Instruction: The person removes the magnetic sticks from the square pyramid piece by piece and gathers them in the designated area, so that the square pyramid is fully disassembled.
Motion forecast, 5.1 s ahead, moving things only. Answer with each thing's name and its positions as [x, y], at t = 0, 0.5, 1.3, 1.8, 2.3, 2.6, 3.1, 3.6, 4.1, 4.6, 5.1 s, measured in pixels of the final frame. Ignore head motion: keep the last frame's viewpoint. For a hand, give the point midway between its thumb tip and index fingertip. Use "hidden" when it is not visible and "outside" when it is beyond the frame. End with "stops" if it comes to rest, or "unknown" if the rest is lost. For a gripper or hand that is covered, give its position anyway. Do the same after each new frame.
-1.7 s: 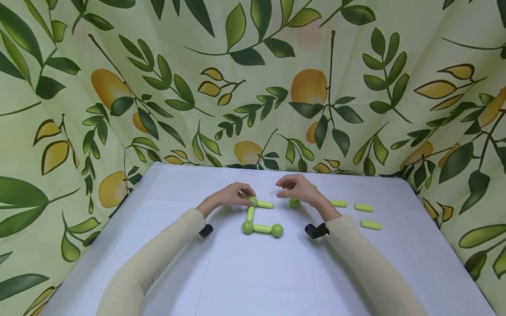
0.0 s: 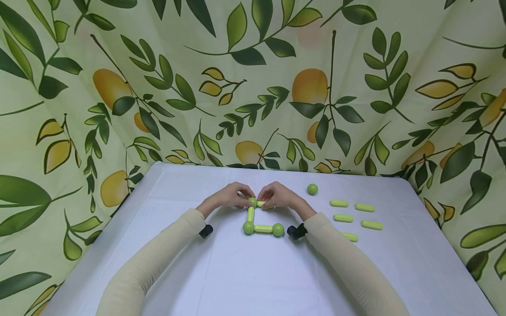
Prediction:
lime magnetic stick: [264, 204] [264, 205] [286, 198] [306, 199] [330, 208] [342, 213] [368, 228] [375, 238] stops
right hand: [263, 207] [263, 207] [286, 200] [306, 201] [330, 211] [342, 215] [368, 231] [373, 242] [372, 243] [370, 230] [342, 216]

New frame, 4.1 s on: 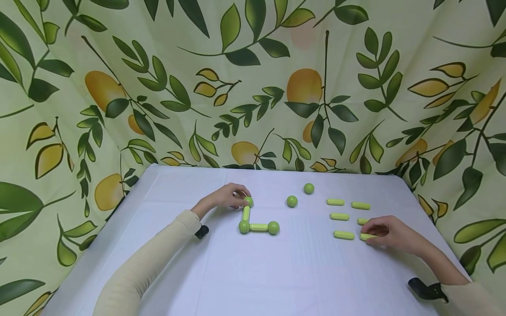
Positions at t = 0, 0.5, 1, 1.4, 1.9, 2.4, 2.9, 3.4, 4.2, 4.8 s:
green magnetic ball: [248, 202] [248, 202] [248, 202] [248, 202] [250, 203] [259, 207] [268, 214] [268, 215] [266, 220] [262, 221]
lime magnetic stick: [246, 213] [246, 213] [246, 213] [246, 213] [247, 214] [254, 219] [259, 224] [261, 223] [253, 221] [250, 219]
green magnetic ball: [244, 226] [244, 226] [244, 226] [244, 226] [244, 228] [248, 231] [249, 235] [249, 235] [241, 223] [236, 215]
lime magnetic stick: [259, 227] [259, 227] [259, 227] [259, 227] [259, 229] [263, 236] [261, 244] [261, 245] [239, 235] [232, 232]
green magnetic ball: [274, 228] [274, 228] [274, 228] [274, 228] [274, 229] [277, 241] [274, 255] [273, 255] [240, 252] [230, 247]
left hand: [251, 202] [251, 202] [251, 203] [251, 203] [253, 203] [262, 207] [271, 214] [264, 221] [255, 223] [250, 221]
right hand: [368, 241] [366, 228] [338, 215] [323, 205] [309, 202] [298, 204] [297, 210] [288, 213] [271, 220] [259, 225]

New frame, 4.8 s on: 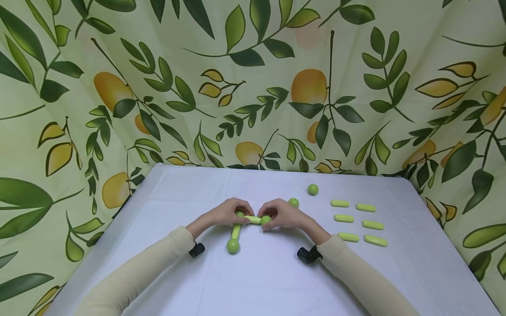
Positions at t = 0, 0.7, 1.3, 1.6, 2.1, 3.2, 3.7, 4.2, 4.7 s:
green magnetic ball: [266, 221] [266, 222] [296, 213] [312, 207] stops
right hand: [262, 226] [263, 227] [295, 215] [311, 209] [311, 207] [310, 204] [300, 195] [267, 213] [258, 217]

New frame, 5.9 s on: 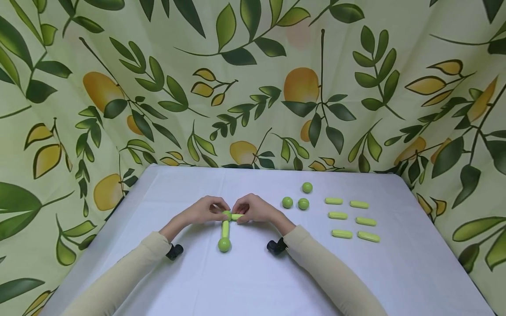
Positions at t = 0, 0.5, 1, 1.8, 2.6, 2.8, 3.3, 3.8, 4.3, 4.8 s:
lime magnetic stick: [239, 217] [239, 217] [239, 216] [253, 215] [288, 208] [300, 207] [333, 215] [345, 237] [343, 250] [343, 252]
right hand: [237, 220] [237, 221] [236, 220] [252, 219] [288, 212] [300, 210] [334, 219] [346, 240] [343, 253] [342, 256]

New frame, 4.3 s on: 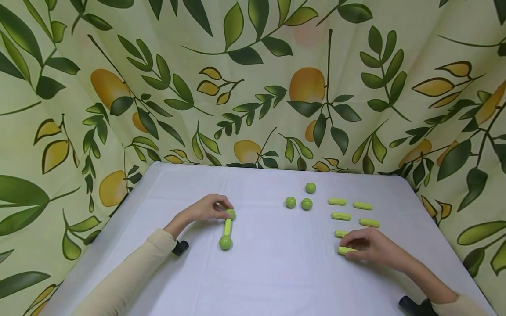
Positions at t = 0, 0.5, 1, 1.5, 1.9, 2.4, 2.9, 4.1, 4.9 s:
green magnetic ball: [230, 214] [230, 214] [231, 214] [231, 214] [233, 215] [237, 215] [244, 220] [251, 230] [252, 234]
lime magnetic stick: [228, 227] [228, 227] [228, 228] [228, 228] [229, 229] [230, 229] [234, 231] [239, 236] [237, 236]
left hand: [232, 215] [232, 216] [233, 216] [233, 216] [236, 216] [239, 216] [246, 219] [241, 235] [235, 240]
right hand: [347, 254] [345, 257] [342, 249] [317, 238] [301, 229] [289, 224] [279, 224] [262, 228] [249, 241]

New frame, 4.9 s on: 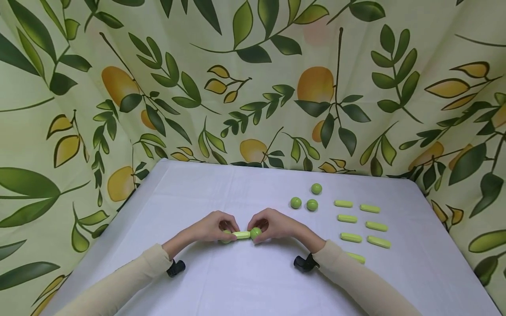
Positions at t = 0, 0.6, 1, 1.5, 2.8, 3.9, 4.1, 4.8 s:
green magnetic ball: [256, 233] [256, 234] [267, 230] [291, 225] [316, 221] stops
right hand: [253, 240] [253, 241] [265, 236] [290, 229] [316, 223] [321, 213] [315, 211] [292, 215]

